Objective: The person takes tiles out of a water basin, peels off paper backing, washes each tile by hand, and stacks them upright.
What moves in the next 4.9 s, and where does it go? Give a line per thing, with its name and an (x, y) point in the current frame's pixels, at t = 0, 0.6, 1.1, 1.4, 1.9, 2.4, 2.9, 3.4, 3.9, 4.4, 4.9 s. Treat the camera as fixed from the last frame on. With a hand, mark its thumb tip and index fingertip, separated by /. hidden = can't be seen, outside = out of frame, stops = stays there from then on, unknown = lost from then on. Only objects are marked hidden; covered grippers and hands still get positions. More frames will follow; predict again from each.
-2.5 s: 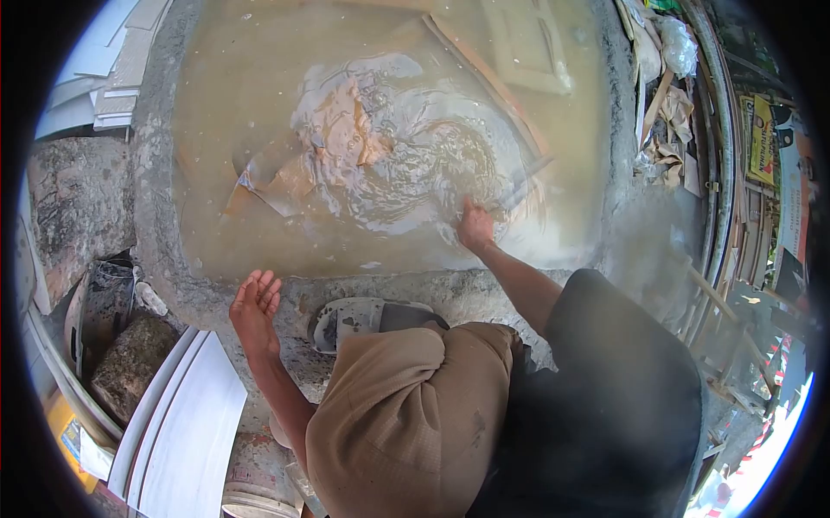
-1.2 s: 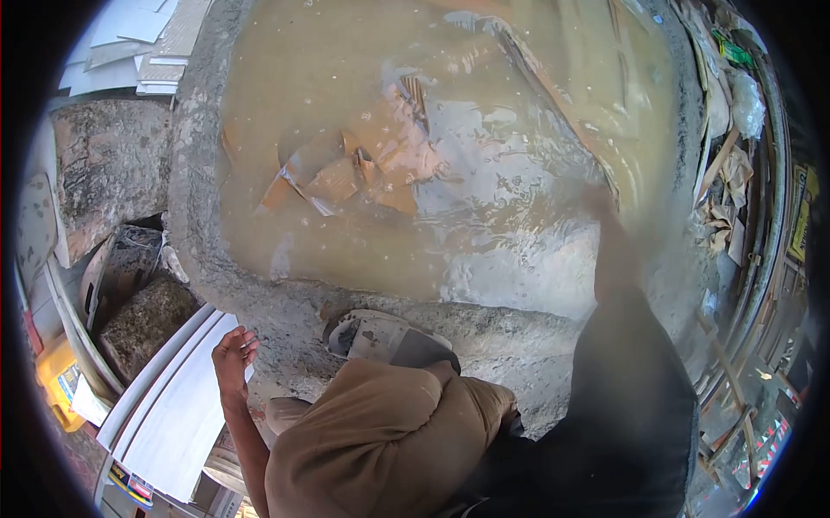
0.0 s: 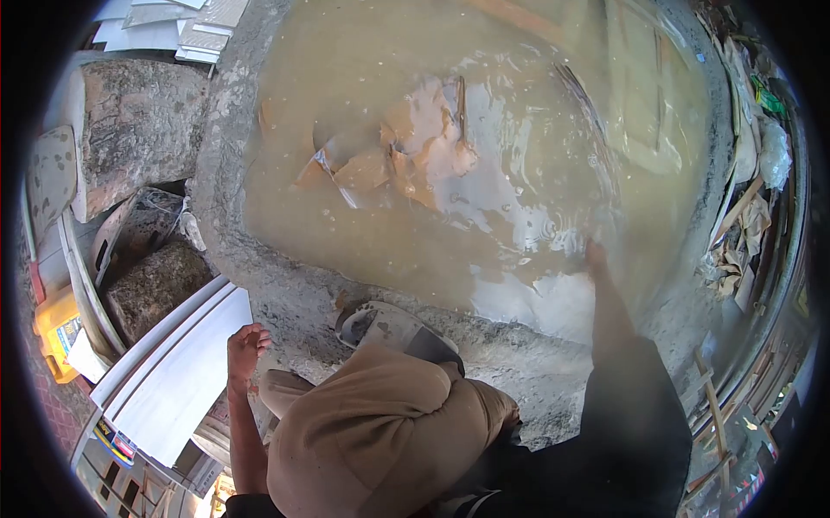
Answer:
stack of white ceramic tiles with terracotta backs: (584, 149) (555, 173) (542, 180) (561, 176) (546, 164) (540, 174) (530, 186) (488, 185) (479, 216) (448, 213) (428, 205)
soggy brown cardboard tile wrapper: hidden hidden (565, 293) (565, 293) (565, 293) (565, 293) (543, 315) (547, 284) (528, 260) (538, 225) (538, 225)
left hand: (256, 328)/(263, 328) (254, 312)/(261, 311) (227, 296)/(233, 293) (172, 289)/(177, 280) (184, 324)/(189, 315) (205, 326)/(212, 318) (360, 294)/(370, 280) (524, 256)/(468, 185) (495, 258)/(457, 187) (467, 259)/(434, 197) (451, 260)/(408, 196)
right hand: (586, 238)/(583, 247) (583, 240)/(584, 245) (579, 247)/(603, 266) (578, 242)/(598, 257) (570, 233)/(570, 233) (581, 250)/(589, 263) (556, 295)/(588, 302) (505, 335)/(535, 326) (532, 238)/(518, 240) (431, 95)/(426, 73) (480, 117)/(462, 113)

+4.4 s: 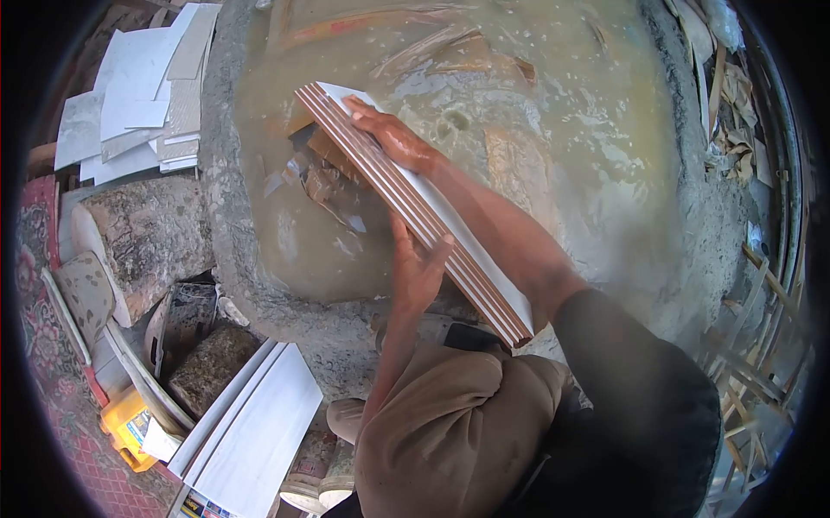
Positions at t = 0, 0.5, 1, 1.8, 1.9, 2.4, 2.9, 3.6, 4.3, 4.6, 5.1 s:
stack of white ceramic tiles with terracotta backs: (418, 207) (396, 207) (404, 198) (454, 166) (455, 163) (446, 176) (447, 176) (416, 176) (364, 242) (369, 275) (374, 263)
left hand: (447, 238)/(401, 199) (434, 245)/(378, 207) (432, 242)/(412, 218) (169, 292)/(181, 285) (154, 310)/(169, 304) (249, 321)/(238, 311) (280, 288)/(277, 283) (408, 148)/(374, 152) (345, 231)/(346, 235) (330, 268)/(329, 269) (334, 255)/(337, 256)
right hand: (361, 120)/(355, 104) (422, 117)/(408, 121) (385, 192)/(378, 133) (447, 127)/(455, 80) (443, 123)/(458, 75) (435, 139)/(445, 83) (440, 144)/(440, 87) (433, 204)/(442, 161) (437, 294)/(430, 252) (425, 315)/(410, 271) (382, 216)/(401, 222)

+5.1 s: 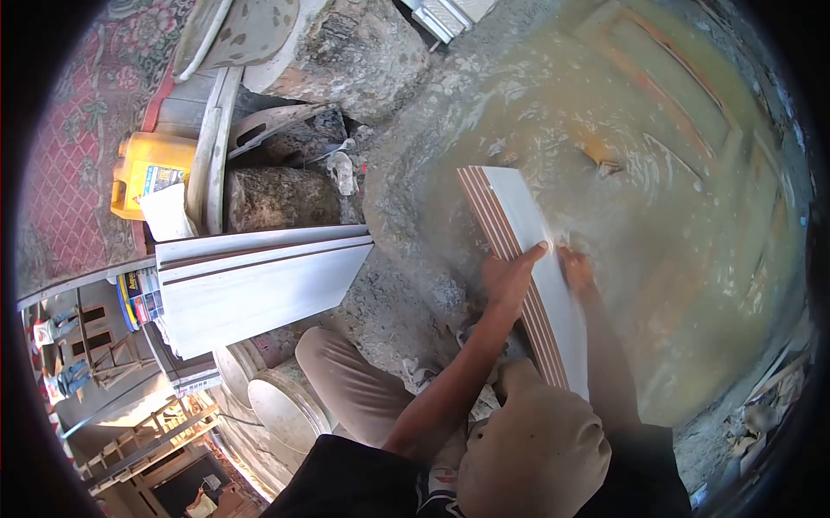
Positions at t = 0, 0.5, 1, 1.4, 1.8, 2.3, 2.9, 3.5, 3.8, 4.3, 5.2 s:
stack of white ceramic tiles with terracotta backs: (534, 272) (531, 285) (502, 284) (496, 246) (469, 213) (494, 135) (493, 117) (488, 117) (493, 123) (506, 124) (487, 165)
left hand: (542, 246)/(532, 244) (536, 275)/(527, 278) (501, 346)/(503, 348) (494, 373)/(491, 349) (480, 297)/(463, 261) (499, 230)/(485, 204) (493, 221)/(480, 189) (497, 221)/(479, 187) (504, 222)/(477, 181) (506, 224)/(481, 187) (513, 250)/(498, 227)
right hand: (563, 243)/(561, 257) (555, 234)/(561, 248) (538, 218)/(532, 223) (629, 135)/(605, 114) (661, 71)/(610, 23) (634, 78)/(608, 72) (614, 167)/(589, 159) (556, 165)/(566, 155) (596, 246)/(585, 241) (586, 112)/(602, 88) (412, 106)/(469, 147)

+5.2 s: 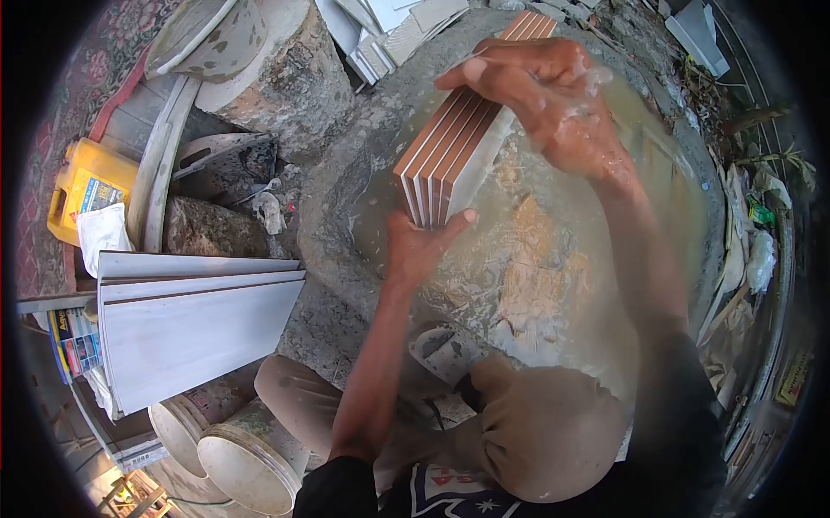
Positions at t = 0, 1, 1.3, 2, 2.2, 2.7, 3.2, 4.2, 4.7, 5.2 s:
stack of white ceramic tiles with terracotta backs: (464, 136) (478, 177) (484, 186) (470, 176) (508, 185) (454, 174) (488, 172) (440, 134) (422, 156) (388, 196)
left hand: (473, 217)/(450, 211) (411, 122)/(457, 120) (510, 154)/(528, 129) (490, 73)/(544, 81) (536, 112)/(547, 97) (392, 200)/(410, 203) (454, 192)/(465, 178) (459, 139)/(426, 101) (422, 183)/(380, 151) (333, 263)/(281, 283)
right hand: (481, 63)/(483, 99) (535, 179)/(533, 169) (517, 173)/(515, 161) (518, 172)/(514, 159) (526, 173)/(521, 163) (515, 166)/(511, 154) (493, 155)/(491, 132) (525, 34)/(534, 16) (539, 30)/(495, 20) (507, 87)/(513, 61)

